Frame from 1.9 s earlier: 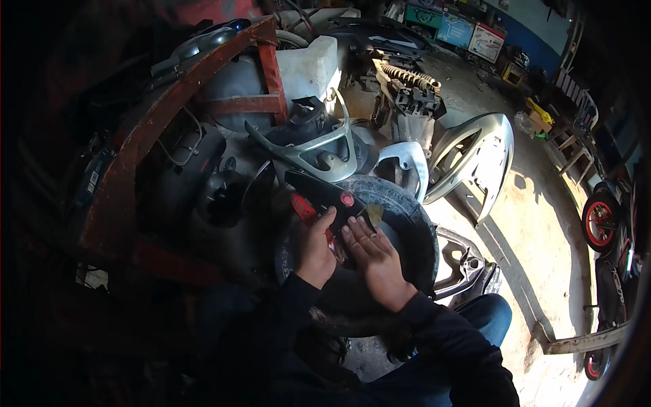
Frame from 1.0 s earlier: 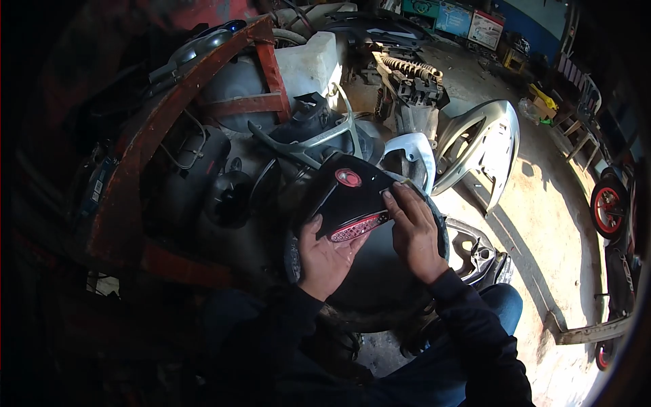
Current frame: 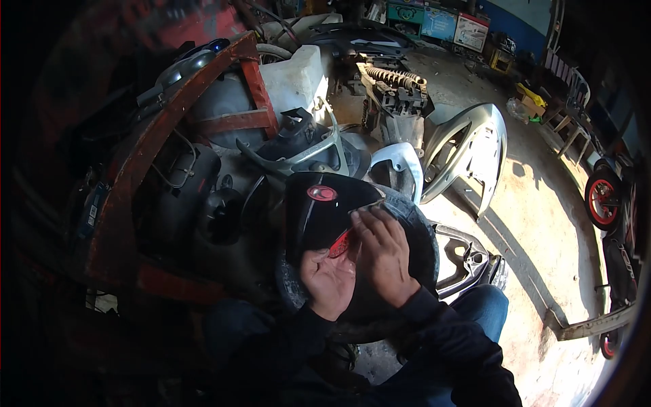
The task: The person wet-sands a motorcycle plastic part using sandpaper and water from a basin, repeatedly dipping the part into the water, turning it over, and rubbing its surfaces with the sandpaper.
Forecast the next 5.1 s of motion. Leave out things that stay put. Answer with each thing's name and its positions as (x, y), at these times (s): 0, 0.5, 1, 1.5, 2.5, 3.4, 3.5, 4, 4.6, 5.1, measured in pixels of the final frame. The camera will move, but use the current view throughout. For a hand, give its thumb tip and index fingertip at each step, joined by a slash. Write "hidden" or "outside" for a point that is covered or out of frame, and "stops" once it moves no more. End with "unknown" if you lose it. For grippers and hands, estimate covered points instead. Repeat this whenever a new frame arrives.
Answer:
folded piece of sandpaper: (369, 208) (369, 205) (366, 212) (376, 201) (368, 215) (380, 211) (364, 224) (363, 219) (369, 210) (350, 223)
left hand: (321, 250)/(344, 224) (323, 244)/(348, 227) (327, 247)/(347, 231) (328, 255)/(348, 238) (328, 239)/(350, 224) (315, 235)/(345, 218) (312, 238)/(344, 222) (315, 234)/(350, 221) stops
right hand: (363, 240)/(355, 214) (364, 236)/(359, 209) (350, 246)/(345, 218) (371, 229)/(360, 205) (359, 249)/(351, 223) (371, 237)/(367, 213) (359, 255)/(344, 234) (356, 253)/(343, 233) (355, 246)/(349, 221) (345, 262)/(333, 242)

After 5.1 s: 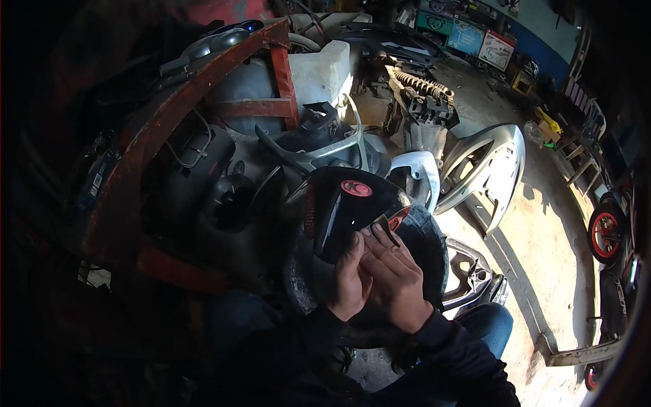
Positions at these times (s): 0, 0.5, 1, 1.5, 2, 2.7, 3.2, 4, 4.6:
black motorcycle panel with red emblem and trim: (350, 208) (348, 198) (357, 203) (363, 223) (353, 238) (343, 257) (347, 260) (360, 220) (367, 224)
folded piece of sandpaper: (381, 227) (405, 210) (410, 217) (401, 241) (381, 266) (356, 256) (368, 251) (397, 239) (412, 235)
left hand: (350, 234)/(383, 226) (359, 229)/(377, 215) (350, 228)/(359, 218) (344, 225)/(353, 215) (351, 237)/(345, 224) (342, 257)/(327, 249) (333, 247)/(326, 242) (323, 187)/(341, 192) (317, 193)/(342, 196)
right hand: (371, 266)/(362, 245) (419, 234)/(405, 212) (419, 237)/(410, 215) (389, 251)/(392, 233) (381, 273)/(381, 265) (365, 259)/(360, 252) (385, 279)/(382, 274) (390, 242)/(396, 233) (402, 237)/(408, 228)

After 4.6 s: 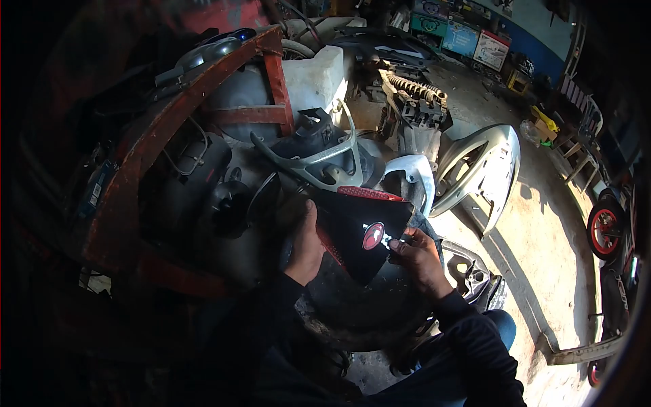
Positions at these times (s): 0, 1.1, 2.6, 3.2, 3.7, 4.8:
black motorcycle panel with red emblem and trim: (358, 229) (360, 223) (363, 202) (363, 215) (353, 214) (326, 190)
folded piece of sandpaper: (404, 239) (409, 225) (412, 210) (410, 208) (410, 211) (382, 262)
left hand: (308, 200)/(334, 202) (311, 194)/(338, 197) (318, 193)/(324, 188) (340, 231)/(350, 214) (339, 219)/(340, 208) (318, 199)/(327, 191)
right hand: (393, 242)/(399, 232) (398, 229)/(401, 218) (397, 240)/(405, 197) (409, 229)/(408, 195) (408, 220)/(411, 195) (378, 268)/(380, 260)

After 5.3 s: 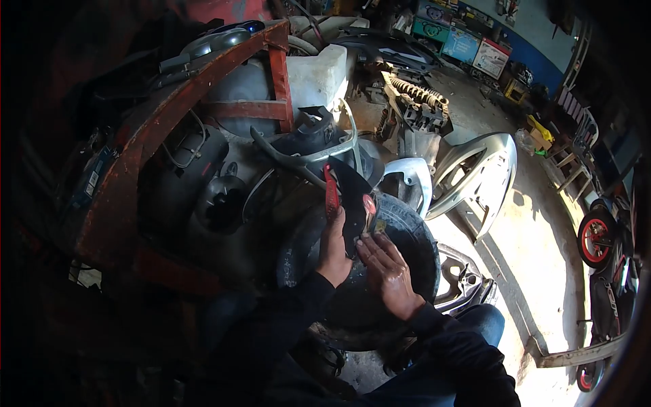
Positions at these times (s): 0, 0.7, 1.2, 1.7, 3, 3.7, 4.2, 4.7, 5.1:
black motorcycle panel with red emblem and trim: (349, 200) (359, 225) (357, 230) (358, 226) (359, 222) (360, 218) (359, 218) (365, 211) (366, 212)
folded piece of sandpaper: (366, 238) (369, 236) (373, 234) (371, 233) (369, 227) (377, 224) (369, 234) (359, 236) (373, 226)
left hand: (335, 207)/(347, 204) (313, 205)/(361, 221) (313, 209)/(364, 225) (312, 207)/(362, 222) (312, 205)/(361, 223) (301, 208)/(353, 208) (295, 207)/(344, 200) (302, 206)/(347, 205) (308, 210)/(362, 217)
right hand: (371, 264)/(357, 242) (358, 275)/(348, 246) (363, 267)/(358, 237) (359, 267)/(349, 240) (369, 254)/(359, 228) (370, 250)/(363, 227) (366, 260)/(355, 240) (353, 268)/(344, 246) (365, 260)/(358, 232)

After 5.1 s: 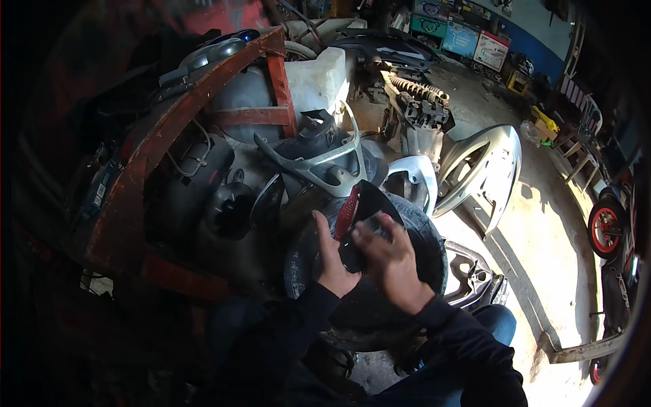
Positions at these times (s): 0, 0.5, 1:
black motorcycle panel with red emblem and trim: (366, 212) (357, 225) (355, 219)
folded piece of sandpaper: (372, 226) (370, 240) (380, 231)
left hand: (308, 213)/(363, 217) (303, 214)/(356, 211) (307, 209)/(350, 206)

